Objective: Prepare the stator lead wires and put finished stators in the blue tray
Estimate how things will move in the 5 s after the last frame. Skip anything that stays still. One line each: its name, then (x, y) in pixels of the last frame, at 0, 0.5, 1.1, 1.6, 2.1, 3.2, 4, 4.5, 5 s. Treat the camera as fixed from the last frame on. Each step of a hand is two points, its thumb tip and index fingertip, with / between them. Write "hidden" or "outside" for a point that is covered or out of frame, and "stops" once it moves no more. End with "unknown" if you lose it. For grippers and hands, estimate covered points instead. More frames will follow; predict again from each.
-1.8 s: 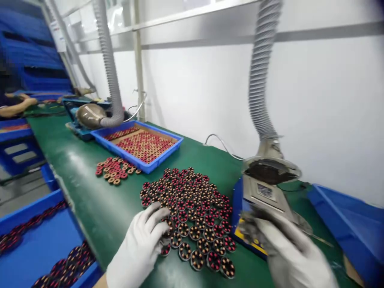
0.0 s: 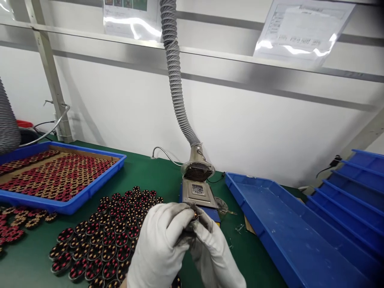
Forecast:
black stator with copper windings: (192, 222) (184, 221) (189, 221) (185, 220) (178, 226) (183, 228) (185, 229) (187, 228) (183, 230)
left hand: (189, 230)/(192, 212) (171, 215)/(179, 206) (186, 233)/(191, 212) (189, 240)/(188, 212) (167, 206)/(173, 205) (169, 225)/(179, 219) (184, 223)/(187, 202) (176, 220)/(174, 208) (172, 209)/(171, 198)
right hand: (195, 221)/(193, 205) (190, 224)/(186, 208) (200, 217)/(192, 212) (195, 219)/(185, 217) (188, 226)/(177, 219) (195, 229)/(188, 214) (180, 234)/(190, 225) (182, 235)/(198, 227) (177, 240)/(191, 231)

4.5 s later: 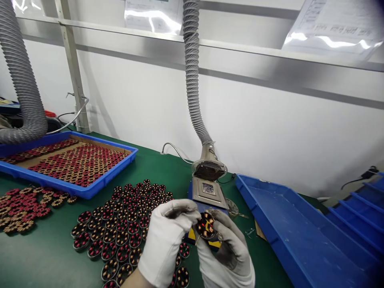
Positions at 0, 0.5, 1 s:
left hand: (193, 216)/(193, 204) (190, 205)/(188, 193) (188, 201)/(189, 191)
right hand: (197, 231)/(218, 226) (192, 236)/(210, 229) (193, 232)/(210, 226)

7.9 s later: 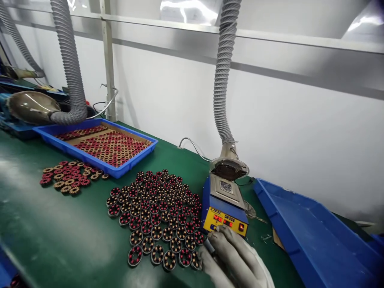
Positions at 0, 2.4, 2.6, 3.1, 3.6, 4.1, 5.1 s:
black stator with red windings: hidden hidden (229, 206) (243, 216) (245, 227) (241, 222) (229, 207)

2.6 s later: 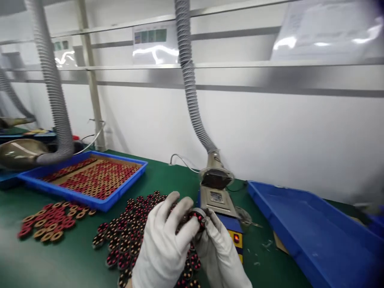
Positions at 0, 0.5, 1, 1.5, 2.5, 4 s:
black stator with red windings: (197, 220) (210, 227) (212, 238) (210, 234) (199, 221) (199, 222)
left hand: (184, 227)/(196, 218) (212, 235)/(212, 217) (211, 243)/(213, 228) (209, 238)/(210, 226) (194, 223)/(202, 211) (183, 216)/(190, 212)
right hand: (206, 218)/(202, 209) (219, 226)/(213, 213) (219, 236)/(218, 234) (221, 228)/(226, 230) (206, 224)/(201, 212) (207, 222)/(201, 214)

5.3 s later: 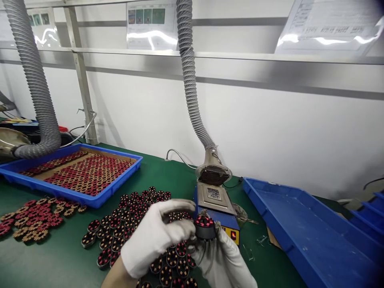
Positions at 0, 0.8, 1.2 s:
black stator with red windings: (205, 226) (204, 228) (197, 234)
left hand: (188, 220)/(194, 211) (188, 222)/(200, 226) (203, 219)/(206, 207)
right hand: (216, 227)/(204, 215) (211, 234)/(212, 213) (197, 240)/(204, 242)

